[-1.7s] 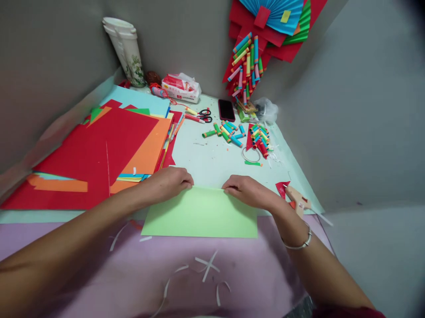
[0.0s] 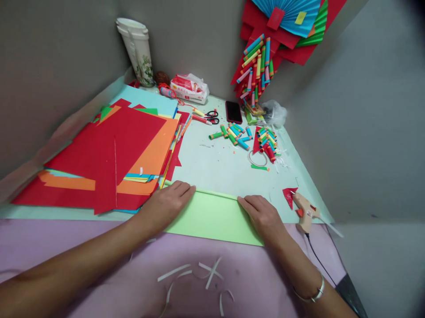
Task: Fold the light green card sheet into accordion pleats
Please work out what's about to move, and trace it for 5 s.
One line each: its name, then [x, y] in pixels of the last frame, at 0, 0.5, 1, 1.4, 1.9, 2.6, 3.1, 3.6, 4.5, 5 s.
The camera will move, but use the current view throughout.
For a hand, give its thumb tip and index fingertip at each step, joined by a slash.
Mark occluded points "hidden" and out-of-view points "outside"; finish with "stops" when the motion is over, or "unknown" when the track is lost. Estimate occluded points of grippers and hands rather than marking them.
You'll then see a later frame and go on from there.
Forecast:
left hand: [179, 197]/[195, 190] [178, 198]/[196, 190] [179, 198]/[203, 190] [186, 200]/[208, 190] [192, 201]/[212, 190] [184, 202]/[197, 188] [177, 203]/[192, 186] [175, 205]/[191, 187] [180, 200]/[207, 190] [175, 201]/[190, 187]
right hand: [250, 207]/[237, 198] [249, 206]/[237, 199] [248, 206]/[239, 199] [250, 211]/[237, 196] [242, 213]/[227, 193] [249, 215]/[242, 199] [257, 217]/[247, 200] [258, 220]/[249, 200] [252, 214]/[229, 192] [257, 220]/[244, 198]

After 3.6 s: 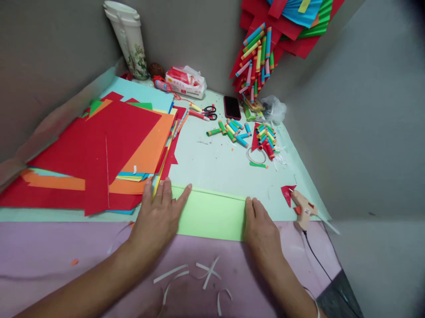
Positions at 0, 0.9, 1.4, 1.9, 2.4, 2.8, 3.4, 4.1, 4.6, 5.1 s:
left hand: [171, 205]/[187, 186] [176, 199]/[204, 189] [170, 201]/[187, 186] [170, 203]/[193, 189] [176, 203]/[197, 190] [172, 203]/[191, 189] [159, 207]/[171, 189] [197, 190]/[196, 194] stops
right hand: [256, 219]/[247, 198] [250, 213]/[226, 191] [255, 218]/[242, 196] [261, 216]/[249, 201] [215, 207]/[205, 193] [251, 212]/[240, 197] [261, 216]/[251, 199] [246, 201]/[244, 201] [230, 197]/[230, 196] [235, 196]/[231, 196]

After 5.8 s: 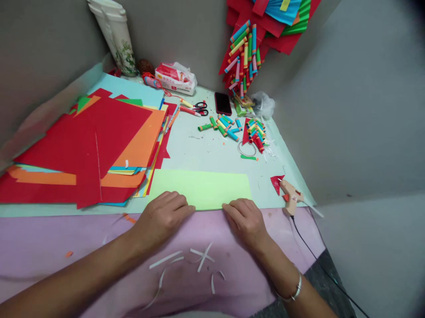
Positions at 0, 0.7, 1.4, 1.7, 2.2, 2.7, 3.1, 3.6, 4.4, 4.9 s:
left hand: [188, 209]/[194, 211] [189, 207]/[190, 214] [188, 204]/[190, 210] [189, 202]/[189, 209] [189, 200]/[189, 206] [192, 201]/[187, 205] [186, 199]/[184, 206] [188, 200]/[178, 205] [183, 200]/[174, 206] [164, 201]/[163, 208]
right hand: [229, 210]/[223, 207] [228, 209]/[226, 211] [228, 205]/[226, 209] [229, 203]/[227, 209] [242, 206]/[241, 208] [245, 202]/[244, 208] [245, 202]/[246, 206] [244, 202]/[248, 204] stops

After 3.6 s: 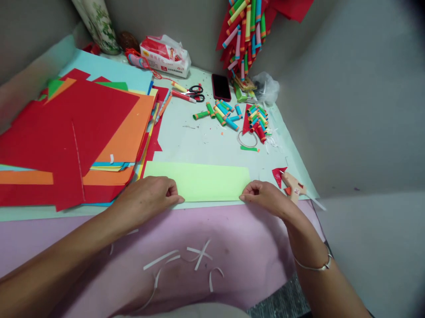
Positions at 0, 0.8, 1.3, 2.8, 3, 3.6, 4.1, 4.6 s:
left hand: [182, 197]/[171, 203] [177, 197]/[168, 203] [156, 199]/[155, 207] [149, 200]/[150, 204] [148, 200]/[152, 203] [154, 211]/[186, 201] [162, 213]/[185, 201] [172, 228]/[190, 201]
right hand: [243, 197]/[247, 199] [242, 198]/[249, 197] [243, 198]/[249, 198] [245, 199]/[251, 200] [245, 198]/[250, 199] [249, 197]/[239, 192] [252, 210]/[237, 196] [245, 217]/[231, 197]

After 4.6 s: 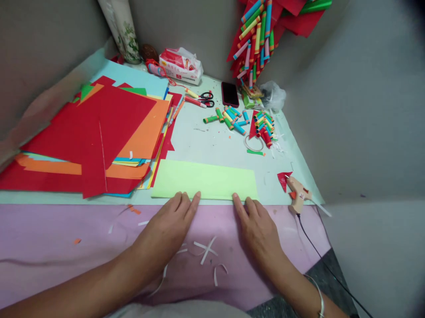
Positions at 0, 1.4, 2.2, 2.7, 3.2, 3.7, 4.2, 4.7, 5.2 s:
light green card sheet: [207, 180] [207, 181] [206, 181] [206, 183] [205, 182] [206, 181] [206, 181] [204, 182] [203, 188]
left hand: [181, 221]/[199, 197] [183, 212]/[197, 196] [174, 220]/[186, 198] [172, 219]/[171, 195] [166, 220]/[162, 195] [218, 228]/[217, 202] [191, 222]/[192, 200] [174, 219]/[175, 197] [174, 213]/[186, 207]
right hand: [250, 216]/[237, 196] [250, 217]/[236, 197] [251, 216]/[236, 198] [250, 217]/[236, 199] [254, 218]/[244, 199] [247, 218]/[231, 198] [252, 218]/[240, 200] [255, 215]/[245, 199] [244, 210]/[243, 204]

